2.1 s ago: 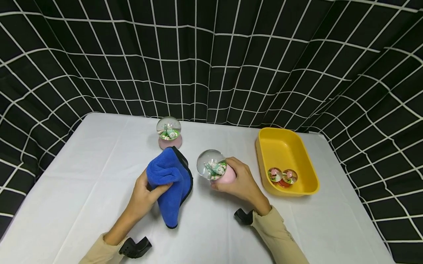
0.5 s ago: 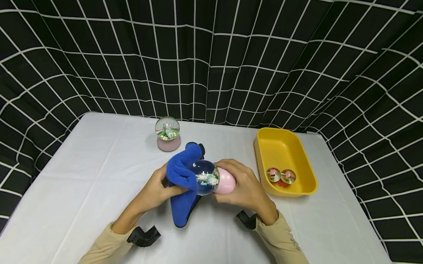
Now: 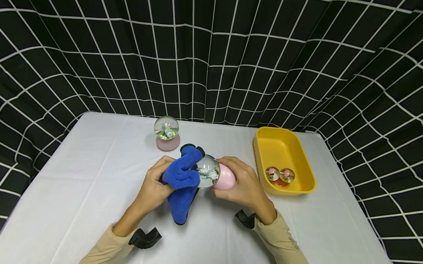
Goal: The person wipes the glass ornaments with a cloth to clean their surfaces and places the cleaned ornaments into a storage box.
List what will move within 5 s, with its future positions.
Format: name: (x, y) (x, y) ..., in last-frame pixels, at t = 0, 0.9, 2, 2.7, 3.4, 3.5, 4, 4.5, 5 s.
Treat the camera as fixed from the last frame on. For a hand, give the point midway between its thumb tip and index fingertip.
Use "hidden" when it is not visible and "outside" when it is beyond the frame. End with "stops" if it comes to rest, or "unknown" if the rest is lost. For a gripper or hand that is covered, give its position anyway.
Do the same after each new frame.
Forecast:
blue cleaning cloth: (182, 180) (178, 184) (178, 186) (184, 184) (180, 191) (180, 191) (186, 183) stops
glass snow globe with pink base: (214, 174) (208, 180) (211, 180) (207, 184) (209, 184) (210, 182) (214, 174) (209, 180) (206, 182)
left hand: (189, 174) (185, 167) (188, 172) (195, 174) (189, 173) (191, 173) (196, 176) stops

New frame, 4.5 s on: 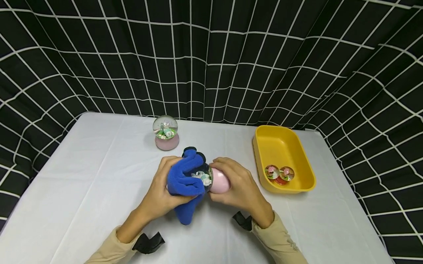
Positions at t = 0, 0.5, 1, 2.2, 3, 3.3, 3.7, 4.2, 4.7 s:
blue cleaning cloth: (185, 183) (185, 182) (181, 186) (182, 182) (183, 182) (184, 184) (180, 187) (177, 190) (178, 192)
glass snow globe with pink base: (208, 179) (205, 182) (205, 185) (210, 172) (205, 180) (203, 183) (201, 186) (201, 186) (204, 178)

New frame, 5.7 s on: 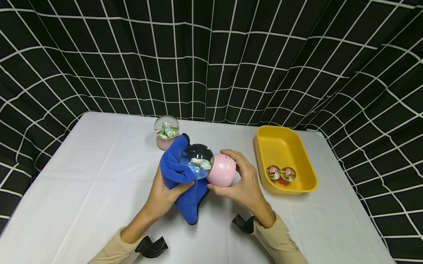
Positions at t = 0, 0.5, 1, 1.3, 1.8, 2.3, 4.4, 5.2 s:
blue cleaning cloth: (183, 178) (184, 175) (186, 179) (184, 180) (183, 185) (178, 195) (180, 189) (183, 176)
glass snow globe with pink base: (208, 166) (208, 169) (206, 178) (205, 179) (204, 184) (202, 192) (206, 170) (212, 167)
left hand: (190, 164) (194, 170) (197, 172) (195, 171) (196, 173) (194, 177) (184, 170) (192, 166)
right hand: (219, 169) (218, 172) (214, 180) (213, 182) (211, 186) (209, 195) (220, 173) (220, 169)

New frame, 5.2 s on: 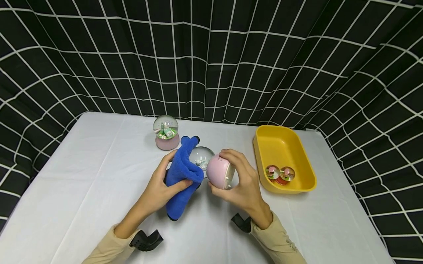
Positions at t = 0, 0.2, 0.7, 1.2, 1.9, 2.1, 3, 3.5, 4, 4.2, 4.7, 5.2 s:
blue cleaning cloth: (182, 176) (183, 178) (186, 187) (193, 200) (192, 196) (191, 196) (187, 191) (171, 172) (180, 183) (178, 184) (172, 181) (178, 185)
glass snow globe with pink base: (211, 167) (212, 171) (214, 175) (214, 175) (212, 169) (208, 167) (213, 165) (210, 171) (207, 182) stops
left hand: (191, 166) (191, 168) (196, 177) (201, 184) (198, 178) (196, 177) (191, 170) (173, 166) (192, 171) (189, 169) (179, 164) (191, 170)
right hand: (219, 169) (218, 171) (219, 174) (222, 171) (219, 165) (218, 164) (216, 170) (215, 173) (209, 182) (208, 183) stops

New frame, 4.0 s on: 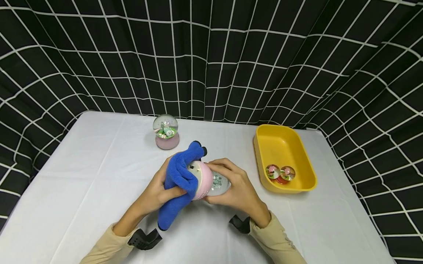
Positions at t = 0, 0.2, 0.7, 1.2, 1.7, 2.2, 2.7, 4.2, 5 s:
blue cleaning cloth: (179, 183) (177, 184) (171, 180) (178, 185) (171, 179) (176, 181) (182, 184) (181, 185) (179, 186)
left hand: (191, 171) (188, 169) (178, 163) (190, 170) (178, 160) (183, 165) (195, 172) (194, 174) (190, 171)

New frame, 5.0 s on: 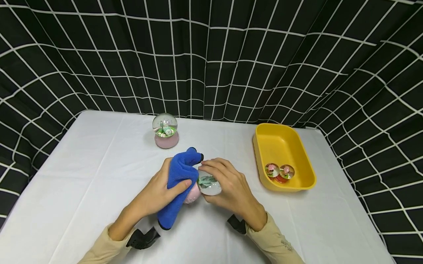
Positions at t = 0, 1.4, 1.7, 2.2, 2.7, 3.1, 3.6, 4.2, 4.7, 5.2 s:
blue cleaning cloth: (178, 185) (171, 180) (163, 172) (172, 186) (168, 185) (165, 186) (172, 187) stops
left hand: (190, 170) (180, 158) (170, 154) (189, 171) (183, 168) (184, 175) (188, 170) (190, 172) (192, 172) (189, 173)
right hand: (206, 182) (202, 184) (206, 181) (202, 185) (201, 189) (205, 187) (209, 175) (208, 174) (207, 177) (205, 184)

